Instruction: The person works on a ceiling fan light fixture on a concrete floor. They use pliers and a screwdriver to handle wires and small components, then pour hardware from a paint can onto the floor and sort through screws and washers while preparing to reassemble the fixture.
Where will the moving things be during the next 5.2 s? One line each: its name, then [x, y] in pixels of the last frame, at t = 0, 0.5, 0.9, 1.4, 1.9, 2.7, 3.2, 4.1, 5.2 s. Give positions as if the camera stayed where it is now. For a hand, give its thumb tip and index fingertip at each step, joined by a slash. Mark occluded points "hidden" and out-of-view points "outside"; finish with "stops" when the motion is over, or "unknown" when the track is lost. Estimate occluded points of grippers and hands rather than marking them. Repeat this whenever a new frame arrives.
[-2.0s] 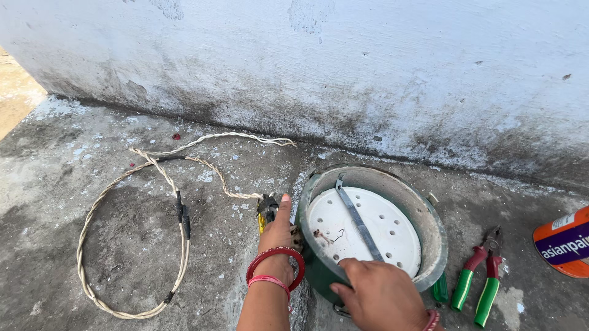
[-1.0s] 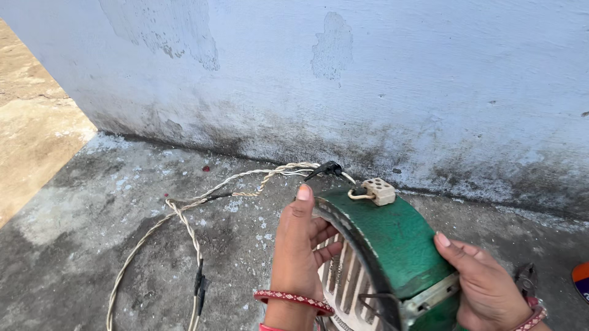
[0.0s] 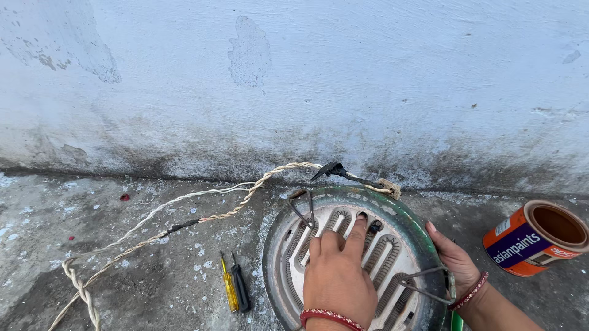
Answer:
round green electric coil heater with cord: [357, 268] [357, 269] [360, 262] [358, 261] [360, 262] [373, 244] [395, 242] [403, 243] [378, 249]
left hand: [358, 271]/[359, 218] [363, 277]/[360, 223] [366, 279]/[359, 234] [370, 283]/[366, 226] [369, 278]/[367, 223] [231, 220]/[227, 206] [255, 232]/[254, 223] [371, 262]/[371, 236] [361, 220]/[345, 204]
right hand: [430, 224]/[408, 229] [431, 225]/[407, 232] [436, 227]/[413, 230] [435, 230]/[412, 234] [436, 229]/[413, 235] [438, 213]/[424, 219] [454, 195]/[435, 201] [491, 214]/[474, 206] [447, 197]/[430, 203]

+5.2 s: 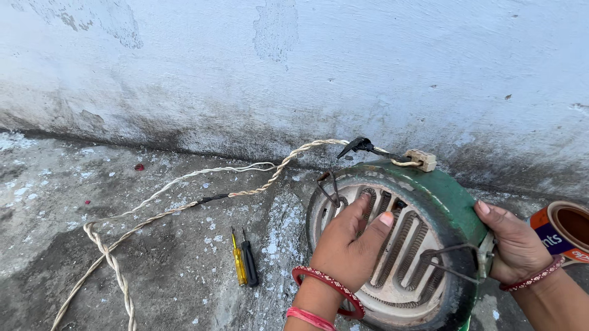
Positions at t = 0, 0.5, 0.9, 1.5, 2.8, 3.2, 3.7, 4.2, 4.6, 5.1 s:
round green electric coil heater with cord: [398, 246] [398, 246] [353, 251] [336, 273] [316, 251] stops
orange Asian Paints can: [563, 234] [563, 234] [563, 234] [563, 234] outside outside outside outside outside outside
left hand: [391, 214]/[373, 196] [346, 201]/[361, 207] [286, 200]/[304, 220] [250, 247]/[257, 271] [404, 269]/[397, 255] outside/[436, 238] outside/[442, 243] outside/[517, 239] outside/[570, 236] outside/[537, 194]
right hand: [480, 201]/[460, 205] [430, 223]/[415, 216] [364, 273]/[370, 247] outside/[305, 317] [561, 256]/[569, 246] [577, 234]/[558, 244] [571, 255]/[531, 253] [534, 265]/[500, 275] [532, 269]/[513, 272] [553, 250]/[522, 255]

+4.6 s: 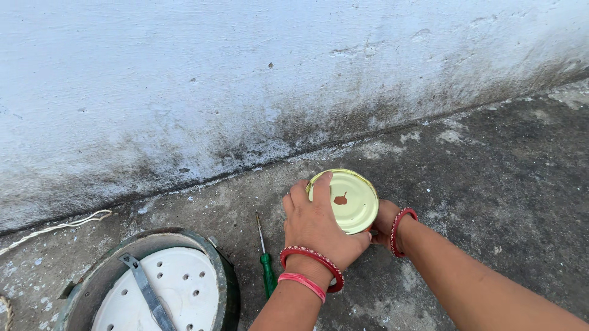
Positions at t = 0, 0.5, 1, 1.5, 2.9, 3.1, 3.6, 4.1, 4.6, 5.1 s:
orange Asian Paints can: [342, 206] [323, 193] [305, 188] [323, 194] [343, 180] [341, 178] [374, 166] [405, 178] [399, 204] [401, 204]
left hand: [364, 237]/[327, 174] [343, 201]/[275, 152] [310, 185]/[236, 172] [360, 217]/[283, 167] [302, 188]/[298, 187] [299, 192]/[304, 190] [347, 244]/[336, 221] [331, 278]/[323, 254] [327, 283]/[318, 258] [329, 279]/[316, 249]
right hand: [357, 200]/[350, 209] [352, 182]/[339, 194] [347, 165]/[326, 181] [344, 187]/[324, 209] [352, 160]/[320, 176] [353, 158]/[324, 172] [401, 129]/[400, 124] [380, 209]/[379, 184] [390, 252]/[374, 230] [406, 245]/[404, 220]

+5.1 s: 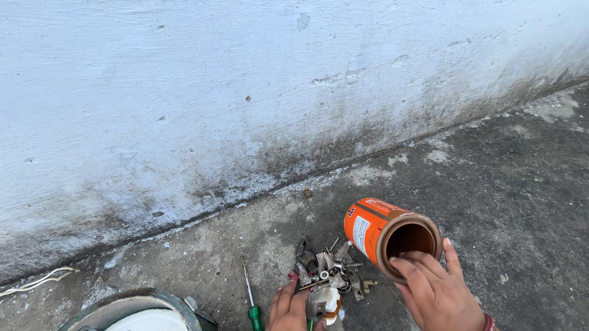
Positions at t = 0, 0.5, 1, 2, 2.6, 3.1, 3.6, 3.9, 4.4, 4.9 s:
orange Asian Paints can: [391, 239] [313, 258] [318, 229] [324, 237] [325, 242] [331, 246] [353, 226] [315, 259] [365, 259] [375, 259]
left hand: [320, 323]/[305, 289] [331, 301]/[272, 236] [351, 259]/[275, 187] [271, 262]/[295, 247] [332, 275]/[330, 252] [336, 269]/[334, 259] [326, 273]/[333, 257] [277, 271]/[290, 262] [322, 265]/[325, 251] [344, 286]/[338, 253]
right hand: [401, 283]/[396, 257] [366, 239]/[347, 248] [363, 241]/[340, 230] [353, 228]/[337, 217] [368, 224]/[340, 222] [375, 230]/[342, 232] [390, 221]/[371, 206] [325, 296]/[356, 221] [404, 237]/[370, 241] [412, 248]/[379, 251]

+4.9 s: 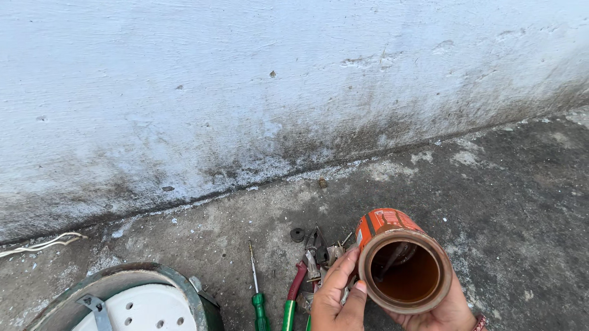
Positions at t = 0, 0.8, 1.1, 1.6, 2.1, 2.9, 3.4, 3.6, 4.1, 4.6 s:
orange Asian Paints can: [401, 260] [375, 253] [417, 239] [426, 234] [433, 218] stops
pile of screws, washers and small metal parts: [333, 256] [333, 256] [333, 256] [333, 256] [333, 256] [340, 268] [345, 268] [345, 266] [348, 268] [337, 259]
orange and white electrical plug: hidden hidden hidden [323, 284] [292, 277] [280, 279] [270, 278] stops
left hand: [361, 284]/[357, 249] [296, 262]/[312, 255] [343, 294]/[333, 271] [318, 293]/[308, 275] [287, 286]/[274, 277] [286, 295]/[262, 268] [334, 327]/[322, 287] [328, 316]/[321, 288] [309, 321]/[313, 295] [311, 321]/[314, 297]
right hand: [438, 252]/[400, 251] [358, 295]/[422, 229] [445, 223]/[426, 220] [460, 222]/[416, 238] [468, 245]/[459, 259] [362, 310]/[351, 282] [366, 307]/[370, 285] [359, 303]/[365, 287] [391, 283]/[395, 275] [369, 306]/[369, 297]

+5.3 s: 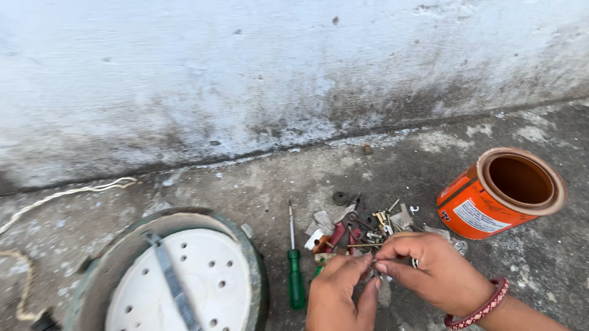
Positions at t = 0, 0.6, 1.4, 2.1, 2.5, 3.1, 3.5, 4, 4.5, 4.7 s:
pile of screws, washers and small metal parts: [379, 230] [379, 230] [379, 230] [379, 230] [379, 230] [379, 230] [379, 230] [379, 230] [378, 214] [377, 212]
small metal washer: [375, 268] [201, 282] [235, 276] outside outside hidden hidden hidden hidden hidden
left hand: [369, 279]/[366, 256] [192, 284]/[201, 265] [230, 279]/[234, 270] outside outside [89, 330]/[74, 297] [100, 321]/[89, 288] [174, 323]/[178, 292] [200, 323]/[203, 293] [202, 317]/[205, 288]
right hand: [382, 267]/[379, 265] [320, 283]/[302, 271] [330, 293]/[328, 283] [205, 329]/[201, 313] outside outside outside/[160, 322] [275, 308]/[263, 301] [388, 303]/[353, 280] [379, 300]/[359, 273]

